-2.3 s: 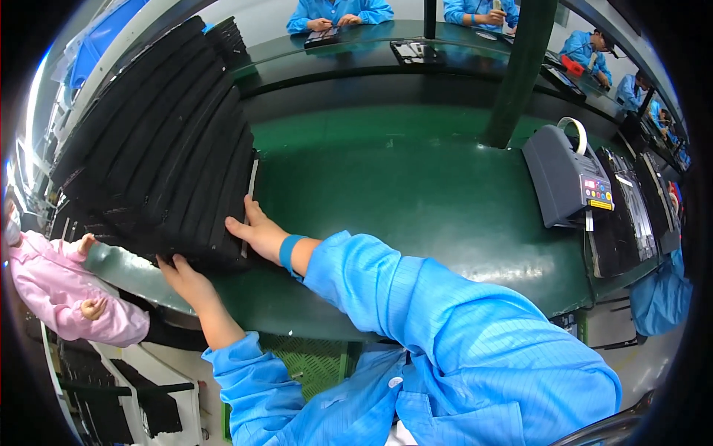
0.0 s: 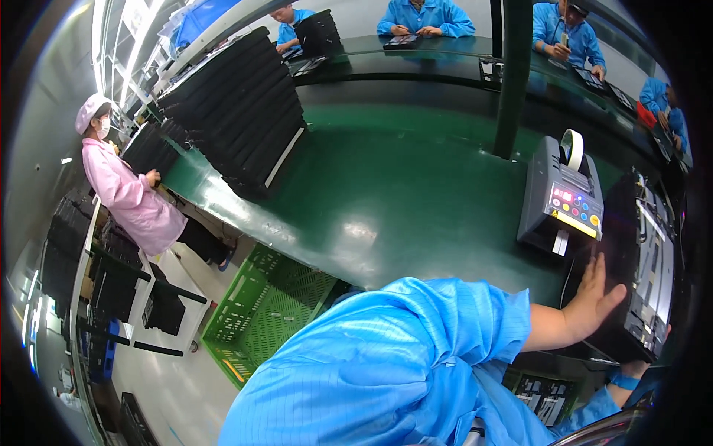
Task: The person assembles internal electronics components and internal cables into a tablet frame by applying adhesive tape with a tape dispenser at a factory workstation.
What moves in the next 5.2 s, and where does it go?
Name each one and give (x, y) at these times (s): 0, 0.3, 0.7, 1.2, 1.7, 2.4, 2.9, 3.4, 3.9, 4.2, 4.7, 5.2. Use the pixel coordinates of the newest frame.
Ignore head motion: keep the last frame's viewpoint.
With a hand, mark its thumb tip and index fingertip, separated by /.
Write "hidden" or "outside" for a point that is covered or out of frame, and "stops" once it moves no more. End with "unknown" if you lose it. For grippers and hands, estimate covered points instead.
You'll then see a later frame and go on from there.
black tablet frame with silver plate: (651, 265) (679, 237) (525, 205) (421, 196) (419, 204) (419, 224) stops
white tape strip: hidden hidden hidden hidden hidden (553, 246) (553, 246) (553, 246) (557, 242) (538, 246) (365, 316) (371, 311)
white tape strip: hidden hidden hidden hidden hidden (559, 250) (559, 250) (559, 250) (561, 245) (547, 248) (376, 317) (404, 310)
left hand: (603, 289)/(598, 257) (638, 291)/(597, 213) (311, 253)/(420, 188) (334, 209)/(374, 199) (344, 193)/(377, 197) (278, 350)/(283, 341) (278, 417)/outside (282, 339)/(286, 342) (328, 259)/(335, 247) (326, 266)/(331, 257) (376, 325)/(364, 310) (375, 308)/(372, 286)

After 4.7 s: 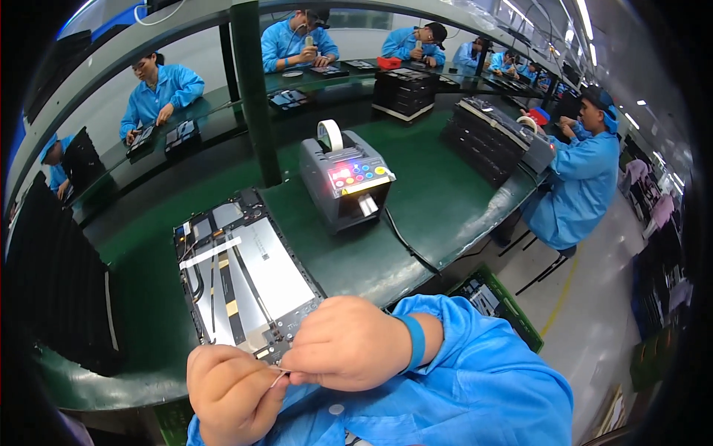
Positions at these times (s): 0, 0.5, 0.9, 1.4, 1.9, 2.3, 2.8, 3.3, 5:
white tape strip: (278, 377) (278, 368) (247, 244) (146, 233) (142, 237) (159, 242) (176, 239) (182, 243) (183, 244)
white tape strip: (285, 369) (296, 343) (257, 229) (147, 219) (137, 219) (145, 224) (153, 224) (156, 233) (164, 224)
left hand: (296, 382)/(275, 380) (280, 371)/(262, 359) (176, 300)/(174, 293) (176, 262)/(179, 256) (184, 274)/(184, 263) (186, 277)/(187, 264) (186, 271)/(192, 253) stops
right hand: (298, 384)/(291, 368) (297, 363)/(298, 349) (295, 261)/(296, 233) (198, 241)/(175, 216) (191, 236)/(170, 225) (199, 236)/(183, 223) (196, 229)/(200, 221) (200, 237)/(207, 221) (196, 234)/(204, 227)

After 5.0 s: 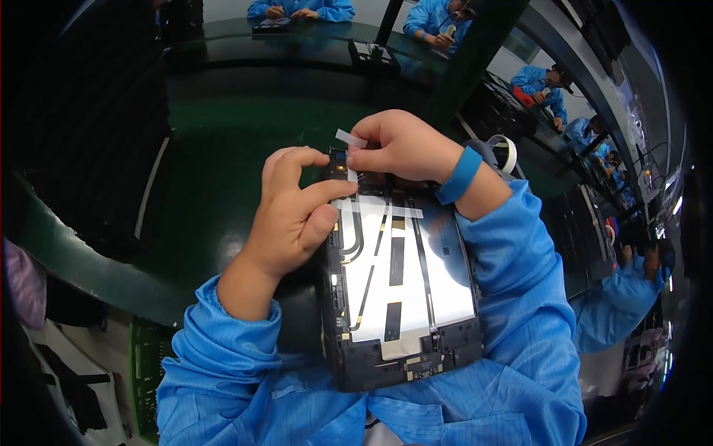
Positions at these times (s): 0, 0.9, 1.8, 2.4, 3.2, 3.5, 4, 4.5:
black tablet frame with silver plate: (399, 268) (399, 268) (399, 268) (399, 268) (399, 268) (399, 268) (399, 268) (279, 255)
white tape strip: (352, 175) (357, 167) (357, 167) (357, 167) (357, 167) (357, 167) (357, 167) (209, 117)
white tape strip: (351, 138) (412, 294) (491, 149) (432, 137) (429, 188) (435, 188) (448, 189) (378, 138)
left hand: (342, 211)/(346, 187) (390, 334)/(377, 319) (423, 200)/(444, 182) (408, 204)/(424, 183) (410, 192)/(409, 178) (425, 185)/(411, 178) (288, 205)/(293, 173) (158, 300)/(173, 235)
right hand: (349, 166)/(359, 163) (413, 315)/(421, 294) (485, 174)/(482, 159) (423, 183)/(418, 147) (421, 182)/(427, 182) (423, 189)/(442, 191) (469, 296)/(460, 245) (457, 348)/(472, 256)

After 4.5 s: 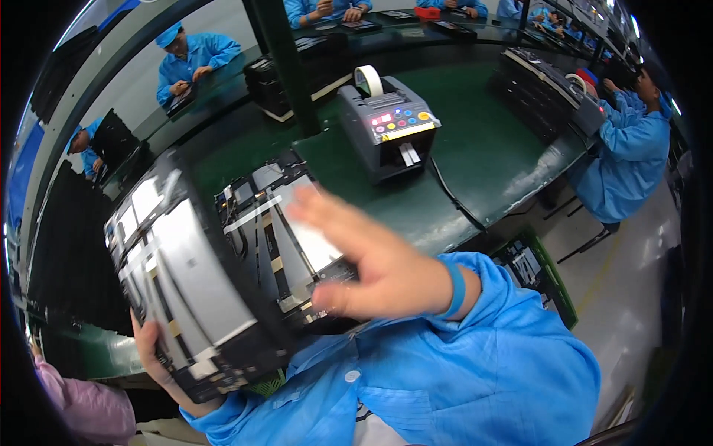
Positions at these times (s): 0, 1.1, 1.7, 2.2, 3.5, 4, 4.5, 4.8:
white tape strip: (120, 231) (176, 251) stops
white tape strip: (170, 190) (207, 232) (207, 232) (207, 232) hidden hidden hidden hidden
white tape strip: (407, 156) (297, 303) (250, 239) hidden (236, 226) (235, 210) (237, 209) (235, 203)
white tape strip: (413, 154) (277, 292) (202, 196) (193, 210) (185, 174) (207, 162) (213, 173) (221, 161)
left hand: (141, 331)/(142, 297) (298, 313)/(283, 305) (229, 257)/(226, 251) (237, 250)/(225, 230) (239, 248)/(232, 225) stops
right hand: (317, 297)/(300, 208) (302, 307)/(297, 294) (236, 237)/(229, 212) (239, 212)/(212, 205) (230, 202)/(201, 180) (231, 199)/(223, 175) (239, 201)/(232, 177) (249, 194)/(241, 166)

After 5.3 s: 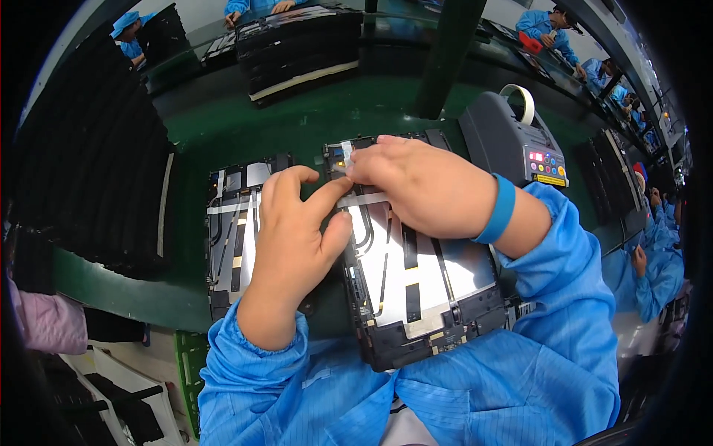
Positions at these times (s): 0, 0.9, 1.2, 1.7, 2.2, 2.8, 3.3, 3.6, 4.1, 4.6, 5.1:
black tablet frame with silver plate: (414, 254) (414, 254) (414, 254) (414, 254) (414, 254) (414, 254) (414, 254) (414, 254) (334, 268) (237, 232) (234, 228)
white tape strip: (348, 154) (360, 162) (360, 162) (360, 162) (360, 162) (360, 162) (360, 162) (360, 162) (242, 151) (206, 172) (201, 172)
white tape strip: (395, 131) (503, 224) (505, 160) (461, 121) (433, 129) (429, 162) (433, 160) (435, 158) (380, 133) (270, 170) (261, 165)
left hand: (339, 218)/(337, 185) (472, 252)/(486, 207) (435, 170)/(443, 143) (421, 174)/(437, 159) (405, 179)/(416, 158) (407, 170)/(413, 156) (420, 160)/(411, 134) (348, 218)/(300, 172) (246, 315)/(213, 221) (200, 258)/(189, 214) (198, 254)/(184, 216)
right hand: (385, 189)/(358, 169) (507, 251)/(510, 241) (500, 186)/(496, 174) (474, 153)/(466, 133) (460, 171)/(445, 135) (428, 154)/(437, 156) (428, 146)/(430, 155) (479, 256)/(478, 206) (444, 378)/(442, 266) (459, 376)/(448, 347) (479, 356)/(474, 337)

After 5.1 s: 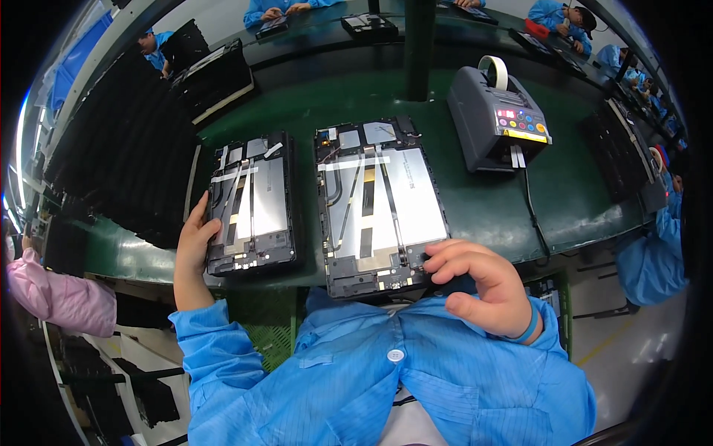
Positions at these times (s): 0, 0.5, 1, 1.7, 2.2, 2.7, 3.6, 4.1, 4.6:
black tablet frame with silver plate: (250, 203) (253, 197) (253, 172) (246, 172) stops
white tape strip: (223, 157) (230, 156) (234, 139) stops
white tape strip: (273, 149) (277, 150) (275, 133) stops
white tape strip: (515, 157) (515, 157) (510, 151) (386, 248) (359, 125) (303, 131) (325, 117) stops
white tape strip: (521, 157) (521, 157) (516, 151) (394, 230) (343, 116) (305, 119) (329, 114) (339, 104) (334, 107)
left hand: (217, 222)/(208, 192) (243, 272)/(240, 214) (251, 253)/(256, 197) (382, 262)/(374, 256) (309, 168)/(307, 158) (325, 184)/(322, 168) (321, 180)/(325, 161) (327, 162)/(325, 156) (323, 156)/(316, 157)
right hand: (445, 307)/(437, 284) (509, 222)/(507, 206) (511, 153)/(502, 163) (401, 250)/(401, 238) (354, 151)/(360, 135) (334, 146)/(322, 128) (342, 140)/(342, 126) (345, 133)/(344, 125) (339, 133)/(339, 127)

